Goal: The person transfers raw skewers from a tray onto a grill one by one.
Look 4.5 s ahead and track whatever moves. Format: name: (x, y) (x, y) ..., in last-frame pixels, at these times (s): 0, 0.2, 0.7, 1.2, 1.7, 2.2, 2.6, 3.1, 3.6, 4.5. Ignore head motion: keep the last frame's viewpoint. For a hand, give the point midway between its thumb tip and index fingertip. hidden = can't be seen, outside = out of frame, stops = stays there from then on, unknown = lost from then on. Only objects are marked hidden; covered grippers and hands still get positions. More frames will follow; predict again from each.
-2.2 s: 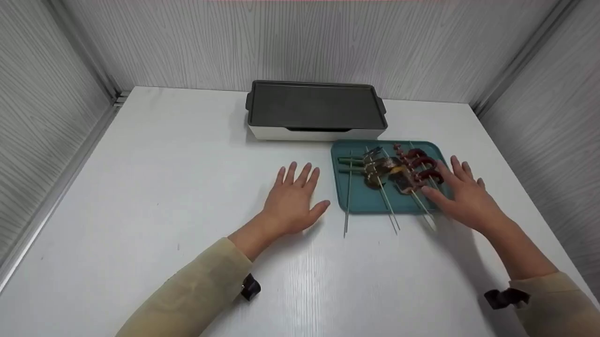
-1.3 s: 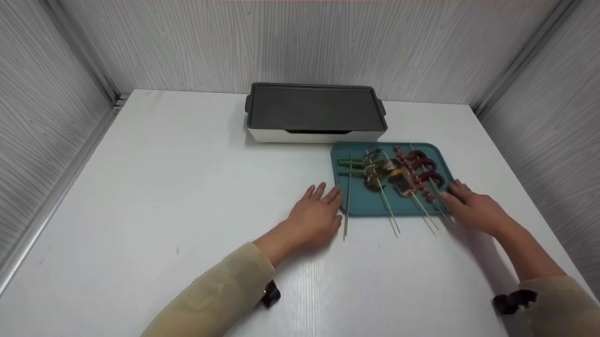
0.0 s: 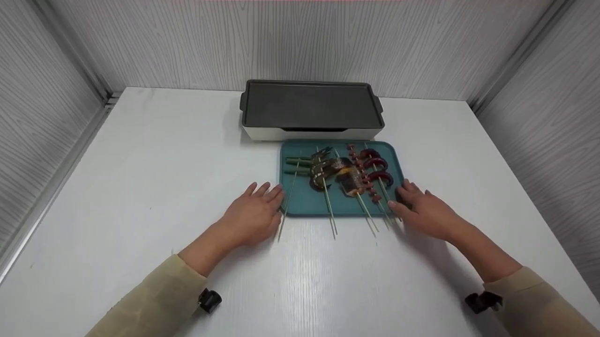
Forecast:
green vegetable skewer: (297, 167) (297, 167) (297, 167) (297, 167) (297, 167) (297, 167) (297, 167) (310, 167) (313, 157) (302, 85)

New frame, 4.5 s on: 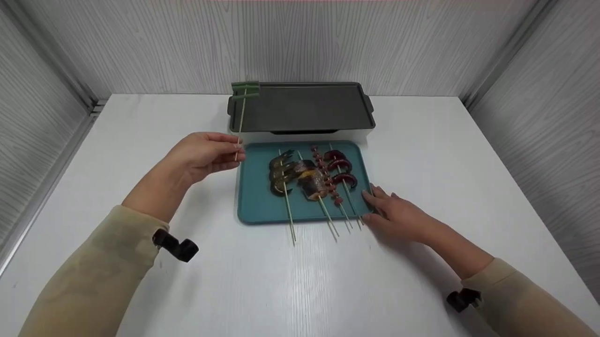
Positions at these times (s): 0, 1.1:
left hand: (238, 141) (247, 133)

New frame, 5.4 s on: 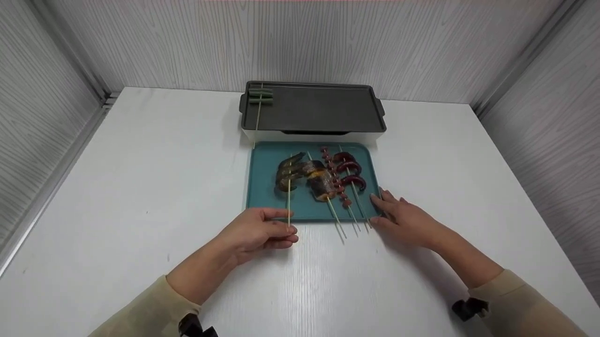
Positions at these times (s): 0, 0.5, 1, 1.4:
shrimp skewer: (289, 173) (290, 155) (294, 112) (294, 95)
left hand: (289, 218) (286, 207) (290, 163) (293, 138)

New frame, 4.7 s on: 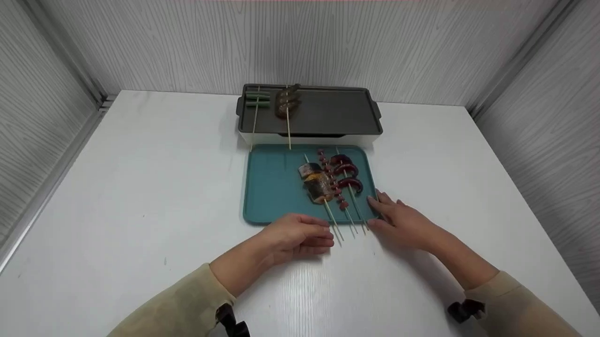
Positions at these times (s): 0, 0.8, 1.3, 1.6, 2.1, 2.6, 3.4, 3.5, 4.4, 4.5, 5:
fish chunk skewer: (316, 183) (315, 183) (314, 183) (313, 182) (323, 175) (323, 148) (318, 105) stops
left hand: (326, 224) (337, 228) (328, 223) (325, 221) (328, 221) (327, 192) (323, 136) (324, 133) (327, 130) (326, 131) (324, 136)

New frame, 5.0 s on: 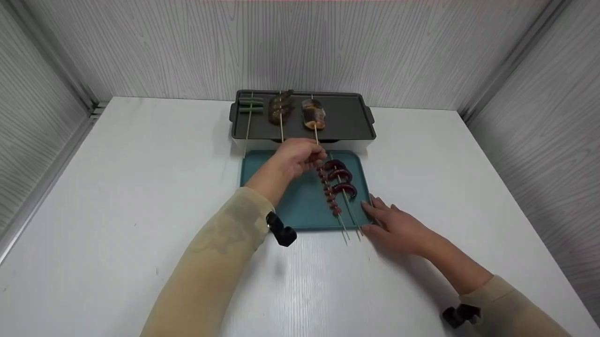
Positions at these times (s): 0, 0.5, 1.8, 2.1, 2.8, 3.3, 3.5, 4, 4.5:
left hand: (317, 142) (314, 155) (253, 200) (257, 205) stops
right hand: (359, 209) (359, 209) (359, 210) (359, 210) (364, 197) (367, 203) (362, 210) (356, 214) (355, 216)

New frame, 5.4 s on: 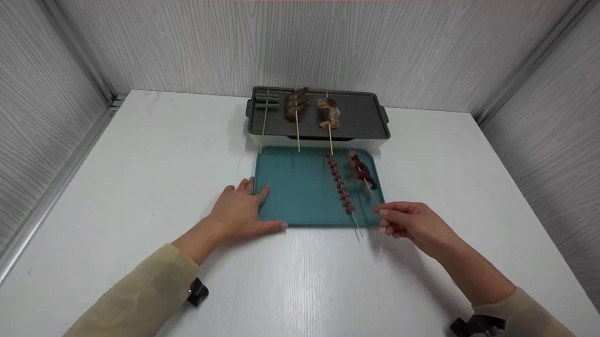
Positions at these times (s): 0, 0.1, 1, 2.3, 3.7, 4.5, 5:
dark red tentacle skewer: (362, 169) (363, 169) (375, 140) (372, 109) (368, 113) stops
right hand: (374, 208) (375, 208) (386, 185) (373, 139) (379, 151) (372, 196) (362, 212)

